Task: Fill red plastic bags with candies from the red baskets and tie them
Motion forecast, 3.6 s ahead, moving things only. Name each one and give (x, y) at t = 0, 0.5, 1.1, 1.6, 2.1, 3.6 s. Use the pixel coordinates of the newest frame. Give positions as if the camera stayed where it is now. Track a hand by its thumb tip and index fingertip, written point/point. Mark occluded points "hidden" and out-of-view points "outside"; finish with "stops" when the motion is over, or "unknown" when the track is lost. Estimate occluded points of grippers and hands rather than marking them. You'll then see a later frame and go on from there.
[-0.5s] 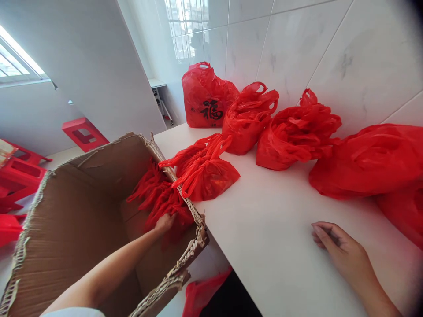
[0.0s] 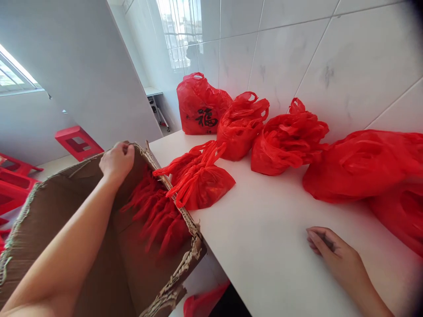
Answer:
tied red candy bag: (184, 163) (162, 146) (169, 259) (174, 254) (177, 249) hidden
left hand: (143, 150)/(136, 149) (155, 139)/(156, 141) (175, 248)/(175, 250) unknown
right hand: (310, 234)/(308, 232) (312, 235)/(309, 234) (311, 235)/(310, 233) (312, 235)/(310, 233) (200, 279)/(188, 242) (190, 265)/(186, 243)

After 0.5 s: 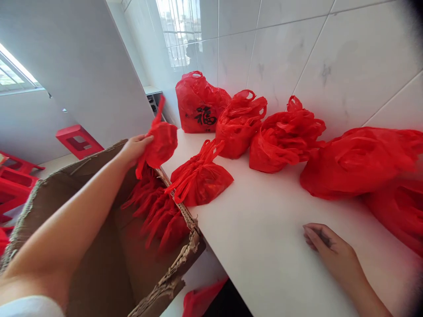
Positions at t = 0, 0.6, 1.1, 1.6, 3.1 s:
tied red candy bag: (161, 144) (169, 254) (173, 249) (177, 245) hidden
left hand: (154, 137)/(155, 139) (175, 244)/(175, 246) unknown
right hand: (307, 231)/(305, 230) (307, 231)/(306, 229) (308, 231)/(307, 229) (198, 272)/(186, 236) (188, 259)/(185, 238)

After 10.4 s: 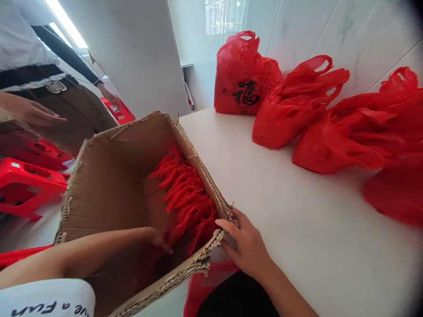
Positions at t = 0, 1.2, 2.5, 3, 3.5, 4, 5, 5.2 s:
right hand: (225, 237)/(217, 222) outside unknown

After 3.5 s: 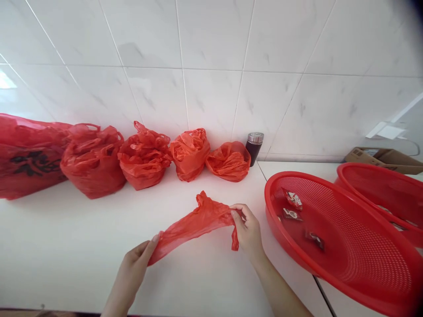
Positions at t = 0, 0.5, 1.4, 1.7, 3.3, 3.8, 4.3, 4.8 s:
thin red plastic bag: (198, 223) (209, 224) (210, 221) (208, 224) hidden hidden hidden (247, 247)
handful of wrapped candies: (291, 210) (291, 210) (291, 210) (291, 210) (291, 210) (282, 203) (282, 191) (253, 229)
right hand: (234, 211)/(230, 211) (216, 237)/(207, 241) (246, 221)/(238, 193) (239, 217)/(233, 200) (300, 216)/(289, 187) (273, 219)/(270, 203) (282, 200)/(274, 191) (269, 238)/(251, 228)

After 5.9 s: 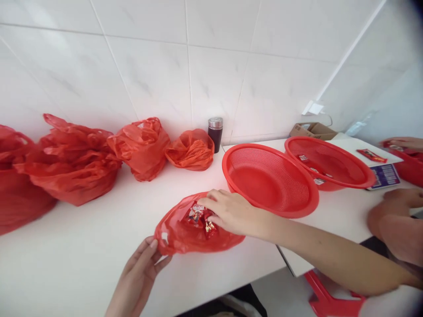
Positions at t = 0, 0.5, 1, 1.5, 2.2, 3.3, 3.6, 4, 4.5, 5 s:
thin red plastic bag: (196, 227) (160, 251) (159, 247) (150, 227) (169, 222) (170, 199) (170, 197) (170, 199) (170, 209) (176, 210)
handful of wrapped candies: (202, 219) (166, 247) hidden hidden hidden hidden hidden hidden hidden hidden
left hand: (156, 240)/(159, 242) (43, 241)/(60, 240) (170, 205)/(176, 176) (154, 167)/(156, 184) (149, 191)/(161, 180) (152, 192)/(153, 192) (153, 189)/(153, 190) (145, 201)/(149, 201) (139, 218)/(142, 224) (172, 200)/(171, 201)
right hand: (212, 215)/(203, 205) (231, 192)/(215, 194) (144, 183)/(132, 177) (167, 182)/(161, 183) (160, 187)/(157, 187) (184, 180)/(186, 180) (183, 179)/(185, 177) (191, 175)/(191, 175) (191, 173)/(193, 170) (179, 196)/(182, 174)

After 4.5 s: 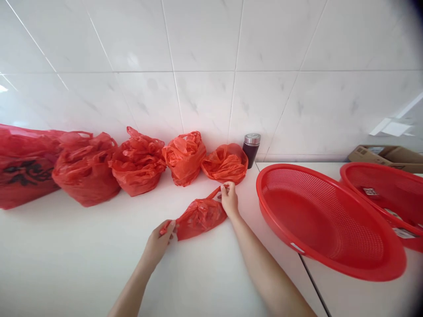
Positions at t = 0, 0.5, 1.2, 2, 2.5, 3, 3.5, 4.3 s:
thin red plastic bag: (200, 217) (206, 221) (198, 213) (101, 210) (10, 261) hidden hidden hidden
red plastic mesh basket: (327, 220) (327, 220) (327, 220) (327, 220) (327, 220) (327, 220) (324, 210) (320, 172)
crumpled red plastic bag: hidden hidden hidden hidden hidden hidden (232, 160) (231, 171)
left hand: (175, 220)/(175, 226) (203, 210)/(202, 210) (183, 201)/(185, 205) (96, 182)/(103, 183) (17, 233)/(1, 239) (132, 209)/(133, 199) (235, 168)/(236, 162) (217, 172)/(223, 170)
right hand: (223, 186)/(225, 183) (210, 207)/(215, 186) (206, 202)/(210, 192) (206, 204)/(206, 204) (202, 208)/(202, 208) (231, 303)/(223, 288) (339, 261)/(326, 250) (252, 196)/(254, 177)

